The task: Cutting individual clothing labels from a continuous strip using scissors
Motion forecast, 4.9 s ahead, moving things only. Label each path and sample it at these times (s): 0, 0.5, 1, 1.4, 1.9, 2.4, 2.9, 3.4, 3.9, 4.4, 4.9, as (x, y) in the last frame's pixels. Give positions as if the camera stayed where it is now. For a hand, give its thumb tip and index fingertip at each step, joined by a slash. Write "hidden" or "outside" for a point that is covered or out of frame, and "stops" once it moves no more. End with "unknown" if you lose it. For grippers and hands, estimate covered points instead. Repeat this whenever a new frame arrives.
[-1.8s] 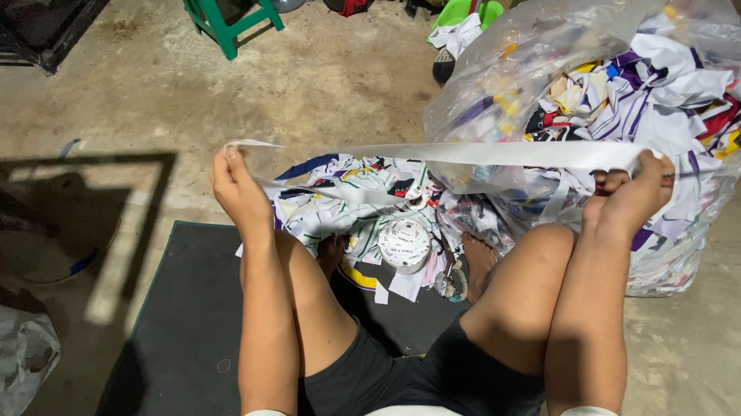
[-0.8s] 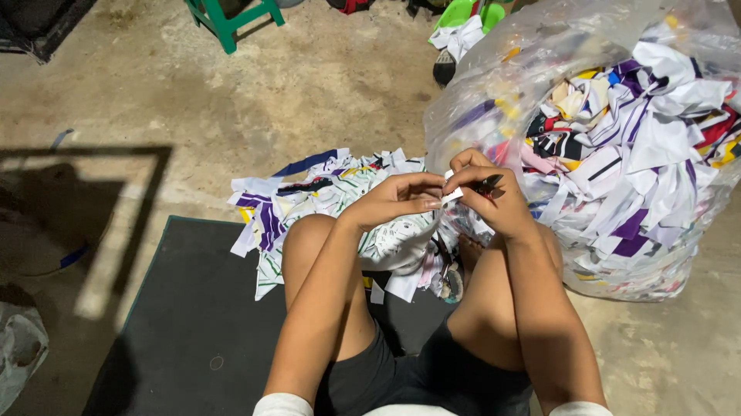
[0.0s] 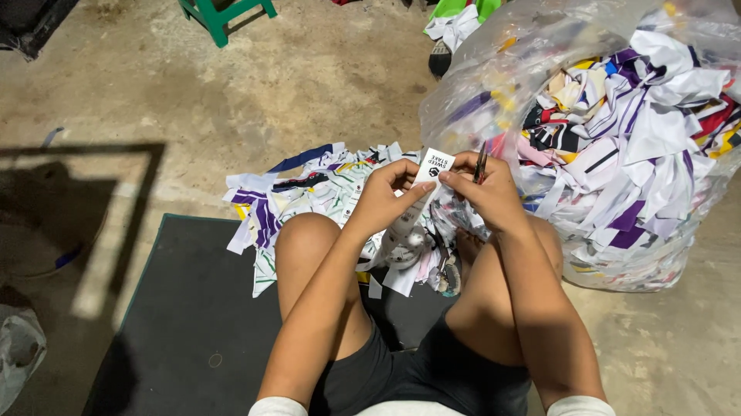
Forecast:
white printed label strip: (421, 191) (419, 180) (420, 185) (434, 186) (412, 203) (399, 199) (409, 206) stops
red and green thread snips: (480, 165) (477, 157) (479, 157) (504, 151) (491, 153) (442, 179) (433, 189) stops
left hand: (434, 187)/(428, 180) (430, 179)/(427, 174) (429, 188)/(423, 156) (428, 209)/(433, 194) (418, 213)/(427, 179) (409, 191)/(409, 163) (419, 196)/(422, 167) stops
right hand: (442, 177)/(445, 165) (438, 167)/(442, 162) (436, 166)/(443, 159) (456, 157)/(463, 155) (455, 161)/(461, 149) (444, 182)/(454, 184) (436, 188)/(451, 193) stops

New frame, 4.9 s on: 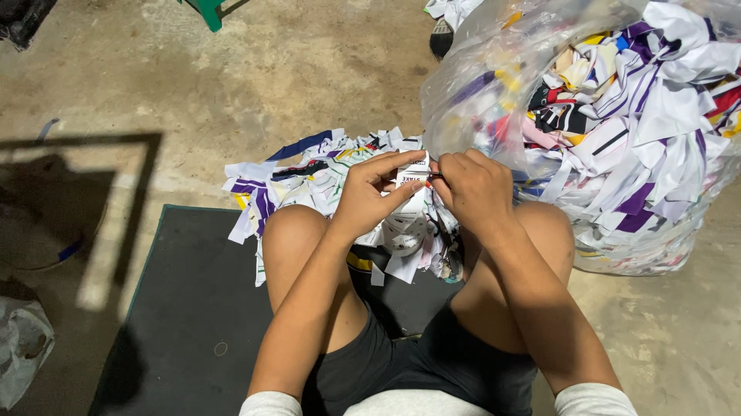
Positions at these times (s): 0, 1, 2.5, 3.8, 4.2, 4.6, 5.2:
white printed label strip: (411, 194) (412, 195) (413, 196) (413, 201) (404, 196) (411, 212) (409, 210)
red and green thread snips: (432, 174) (431, 175) (430, 175) (472, 145) (476, 144) (483, 150) (492, 138)
single white clothing label: hidden hidden hidden (424, 156) (427, 146) (442, 164) (443, 152)
left hand: (420, 183)/(424, 151) (424, 185)/(427, 153) (425, 188)/(426, 153) (430, 190)/(435, 145) (413, 182)/(406, 137) (419, 206)/(425, 164) (421, 204)/(419, 158)
right hand: (433, 172)/(447, 176) (434, 174)/(446, 175) (431, 173)/(444, 180) (438, 165)/(444, 155) (455, 174)/(453, 163) (455, 168)/(456, 163) (452, 154)/(462, 139)

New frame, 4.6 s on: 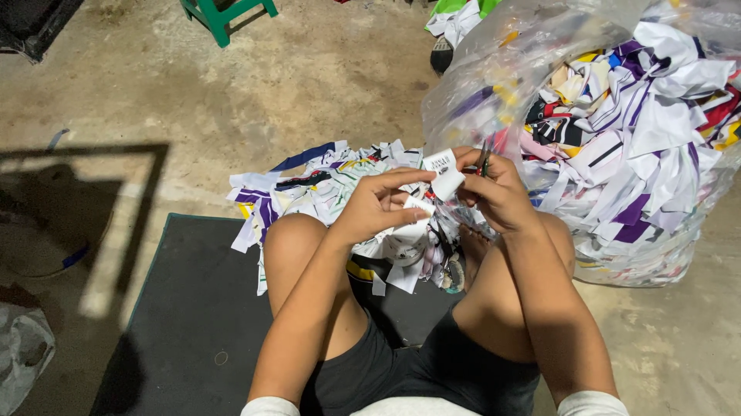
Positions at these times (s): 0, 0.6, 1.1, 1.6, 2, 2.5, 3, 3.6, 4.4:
white printed label strip: (413, 220) (412, 217) (410, 214) (409, 212) (408, 212) (410, 210) (408, 208) (376, 196) (362, 198)
red and green thread snips: (483, 161) (492, 150) (486, 154) (472, 159) (471, 159) (470, 161) (473, 160) (469, 169) hidden
single white clothing label: (443, 173) (444, 162) (438, 160) (426, 167) (426, 167) (426, 167) (422, 165) (418, 171) (410, 229)
left hand: (422, 214)/(428, 173) (423, 211)/(422, 168) (423, 202)/(422, 167) (420, 203)/(420, 164) (421, 202)/(420, 163) (423, 203)/(421, 159) (419, 200)/(416, 157) (380, 178)/(351, 136) (374, 189)/(359, 171)
right hand: (456, 177)/(457, 173) (454, 164)/(463, 150) (451, 164)/(457, 158) (441, 173)/(446, 166) (439, 172)/(445, 166) (436, 174)/(445, 165) (442, 171)/(446, 167) (440, 181)/(448, 181) (418, 240)/(415, 242)

